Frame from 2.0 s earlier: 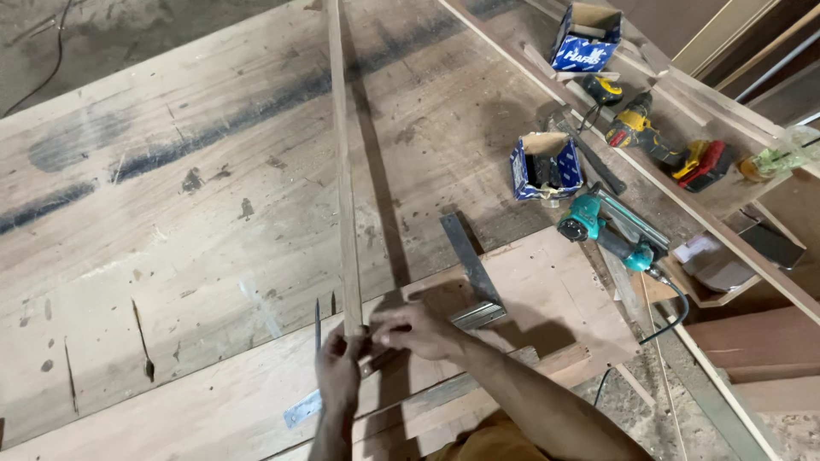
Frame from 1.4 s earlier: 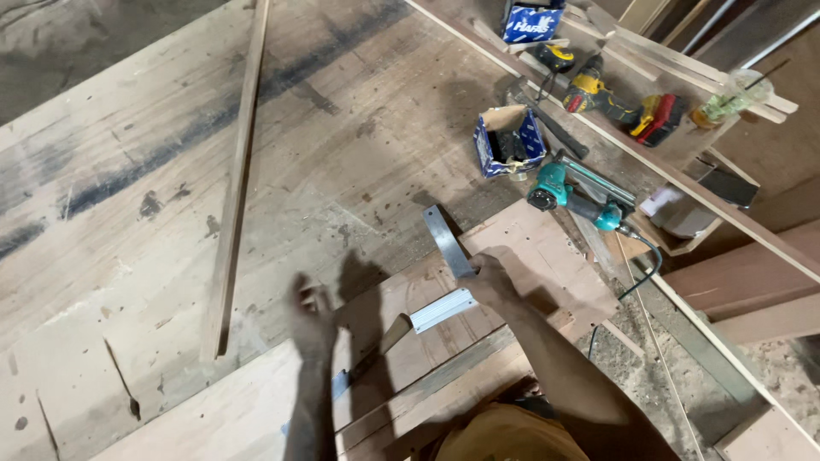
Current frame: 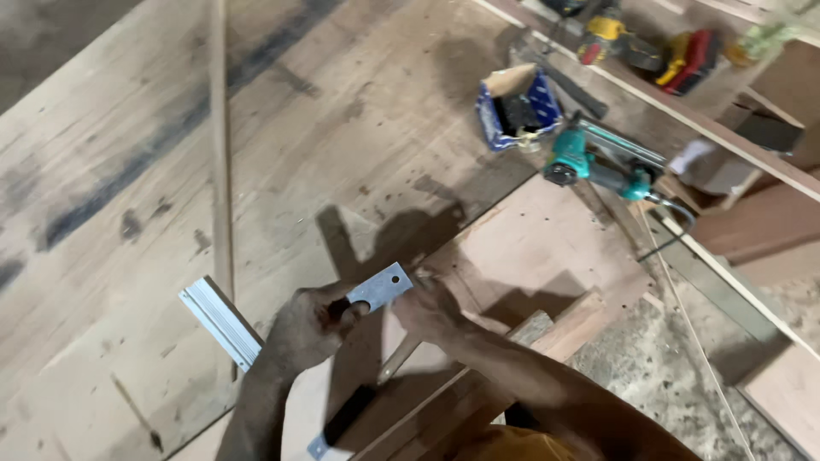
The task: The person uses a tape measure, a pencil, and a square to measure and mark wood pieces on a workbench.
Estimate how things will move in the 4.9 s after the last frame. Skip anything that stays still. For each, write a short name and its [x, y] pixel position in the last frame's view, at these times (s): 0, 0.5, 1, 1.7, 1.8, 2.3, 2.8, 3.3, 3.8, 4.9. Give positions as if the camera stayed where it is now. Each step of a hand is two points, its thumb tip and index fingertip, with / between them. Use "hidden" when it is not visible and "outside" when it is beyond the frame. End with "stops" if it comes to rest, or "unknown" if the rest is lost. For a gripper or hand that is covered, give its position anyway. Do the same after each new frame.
metal try square: [314, 323] [442, 202] [483, 170] [475, 144] [473, 147] [473, 143] [476, 137] [474, 142] stops
dark pencil: hidden [559, 231] [558, 213] [580, 220] [579, 225] [575, 230] [565, 230] [575, 220] [555, 193] [540, 207]
left hand: [355, 314]/[371, 290] [483, 221]/[481, 221] [484, 178]/[460, 161] [493, 179]/[474, 174] [487, 183]/[470, 176] [488, 179]/[470, 176] [493, 177]/[477, 172] [487, 181]/[471, 176] [485, 180]/[470, 182] [483, 179]/[466, 174]
right hand: [394, 297]/[398, 300] [521, 241]/[516, 248] [515, 220]/[513, 226] [566, 221]/[540, 229] [571, 224]/[538, 225] [573, 231]/[537, 228] [574, 230]/[531, 228] [564, 213]/[531, 228] [529, 200]/[529, 194] [519, 210]/[518, 202]

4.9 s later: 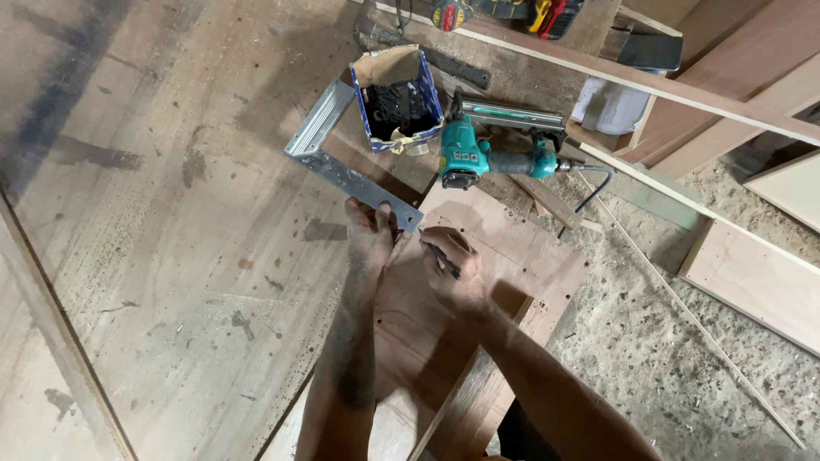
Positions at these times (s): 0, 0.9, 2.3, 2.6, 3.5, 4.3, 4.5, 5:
metal try square: [342, 178] [417, 293] [578, 353] [594, 396] [643, 332] [644, 324] [639, 325] [648, 325]
dark pencil: [441, 257] [676, 444] [651, 391] [609, 371] [644, 221] [615, 251] [624, 251] [651, 235]
left hand: [379, 206]/[359, 201] [426, 365]/[415, 342] [560, 347]/[525, 321] [563, 340]/[562, 337] [597, 294]/[576, 289] [595, 293]/[573, 288] [590, 290]/[567, 285] [608, 290]/[570, 289]
right hand: [425, 245]/[421, 237] [637, 410]/[650, 391] [609, 385]/[610, 392] [589, 388]/[592, 382] [627, 250]/[625, 252] [602, 261]/[584, 270] [609, 257]/[588, 269] [636, 255]/[614, 274]

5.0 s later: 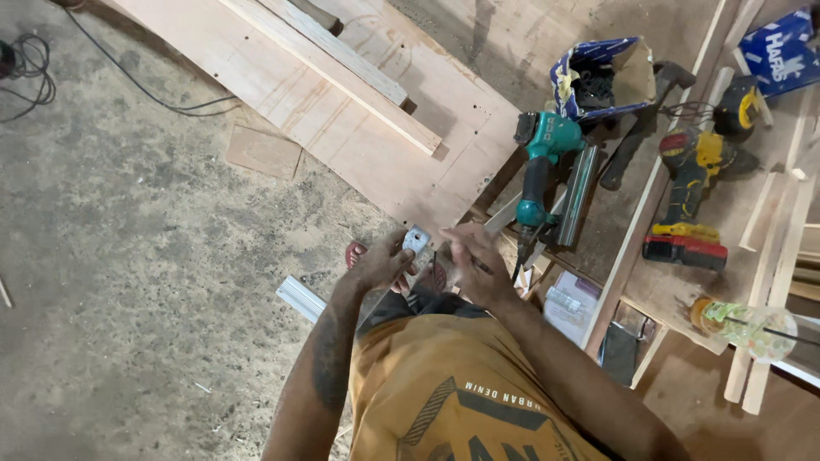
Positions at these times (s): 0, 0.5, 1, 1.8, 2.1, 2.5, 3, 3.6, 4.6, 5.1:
metal try square: [375, 292] [375, 292] [378, 293] [377, 296] [378, 297] [339, 343] [285, 360] [145, 261] [86, 69] outside
dark pencil: [474, 261] [462, 235] [463, 242] [461, 249] [481, 254] [502, 286] [422, 250] [286, 195] [162, 12] [230, 115]
left hand: [413, 254]/[412, 233] [411, 252]/[408, 231] [411, 251]/[410, 231] [411, 252]/[409, 232] [410, 253]/[407, 233] [372, 297]/[372, 281] [298, 300]/[302, 288] [163, 197]/[181, 200] [121, 8]/[145, 29] [212, 25]/[251, 41]
right hand: [458, 245]/[440, 230] [446, 229]/[435, 222] [443, 237]/[433, 239] [441, 244]/[432, 245] [463, 249]/[454, 247] [478, 277]/[472, 276] [404, 239]/[392, 232] [267, 191]/[264, 185] [144, 4]/[146, 10] [215, 80]/[235, 85]

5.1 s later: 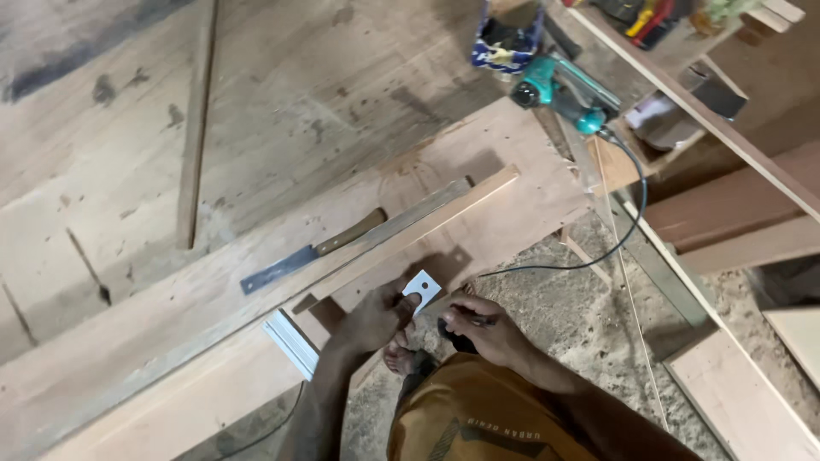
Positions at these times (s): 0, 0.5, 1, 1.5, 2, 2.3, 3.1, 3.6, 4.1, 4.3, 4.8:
metal try square: [365, 330] [432, 208] [432, 105] [436, 78] [441, 80] [444, 77] [451, 65] [450, 69] [449, 71] [450, 71] [446, 42]
dark pencil: [474, 318] [560, 225] [516, 166] [531, 209] [537, 216] [538, 181] [502, 124] [504, 129] [504, 130] [506, 131] [576, 178]
left hand: [412, 296]/[418, 275] [502, 200]/[496, 198] [466, 140]/[460, 139] [460, 112]/[450, 108] [466, 109]/[456, 105] [474, 107]/[463, 102] [477, 86]/[463, 92] [472, 99]/[461, 100] [473, 102]/[461, 105] [474, 103]/[460, 108] [474, 78]/[461, 81]
right hand: [446, 316]/[439, 307] [516, 227]/[513, 240] [481, 155]/[468, 157] [503, 194]/[498, 197] [512, 201]/[508, 203] [510, 163]/[504, 168] [490, 113]/[491, 108] [488, 120]/[488, 111] [490, 123]/[490, 117] [492, 121]/[493, 118] [557, 159]/[550, 150]

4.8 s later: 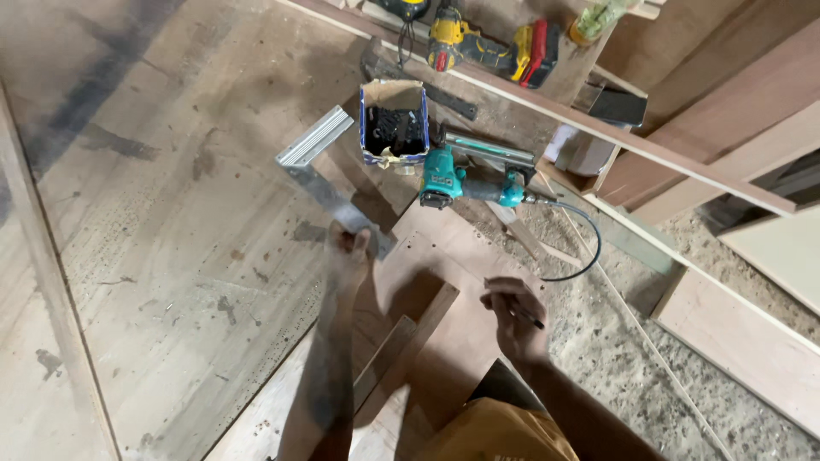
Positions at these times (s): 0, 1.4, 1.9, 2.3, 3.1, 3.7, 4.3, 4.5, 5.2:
metal try square: [328, 199] [527, 376] [567, 406] [575, 385] [581, 383] [580, 383] [585, 390] stops
dark pencil: [523, 314] [568, 365] [610, 283] [592, 255] [542, 282] [526, 286] [520, 304] [535, 291] [522, 304]
left hand: [374, 229]/[361, 229] [474, 357]/[481, 331] [515, 358]/[519, 352] [516, 337]/[519, 333] [526, 342]/[520, 332] [524, 339]/[519, 332] [528, 342]/[526, 335] stops
right hand: [495, 292]/[485, 287] [550, 391]/[546, 386] [600, 286]/[582, 298] [593, 267]/[586, 282] [562, 321]/[547, 317] [542, 319]/[532, 322] [530, 337]/[525, 341] [540, 334]/[534, 334] [528, 339]/[528, 341]

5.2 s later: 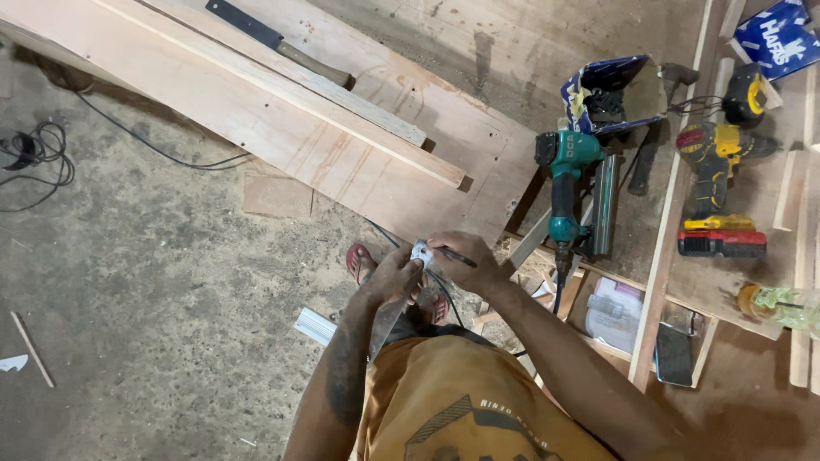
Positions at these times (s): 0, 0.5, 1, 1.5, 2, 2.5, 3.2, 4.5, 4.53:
metal try square: [388, 314] [370, 320] [257, 203] [372, 175] [364, 161] [355, 147] [329, 74] stops
dark pencil: [454, 256] [467, 245] [424, 157] [403, 82] stops
yellow and black tape measure: [746, 95] [746, 95] [746, 95] [746, 95] [746, 95] [750, 79] [426, 249] [345, 366] [348, 367]
left hand: [420, 263]/[425, 260] [412, 265]/[412, 266] [332, 169]/[336, 171] [350, 177]/[370, 159] unknown
right hand: [431, 244]/[428, 246] [450, 273]/[455, 264] [405, 168]/[418, 151] [481, 150]/[489, 140] [733, 102]/[760, 102] [729, 77]/[745, 97] [402, 238]/[438, 254] [359, 337]/[361, 335] [363, 338]/[364, 336]

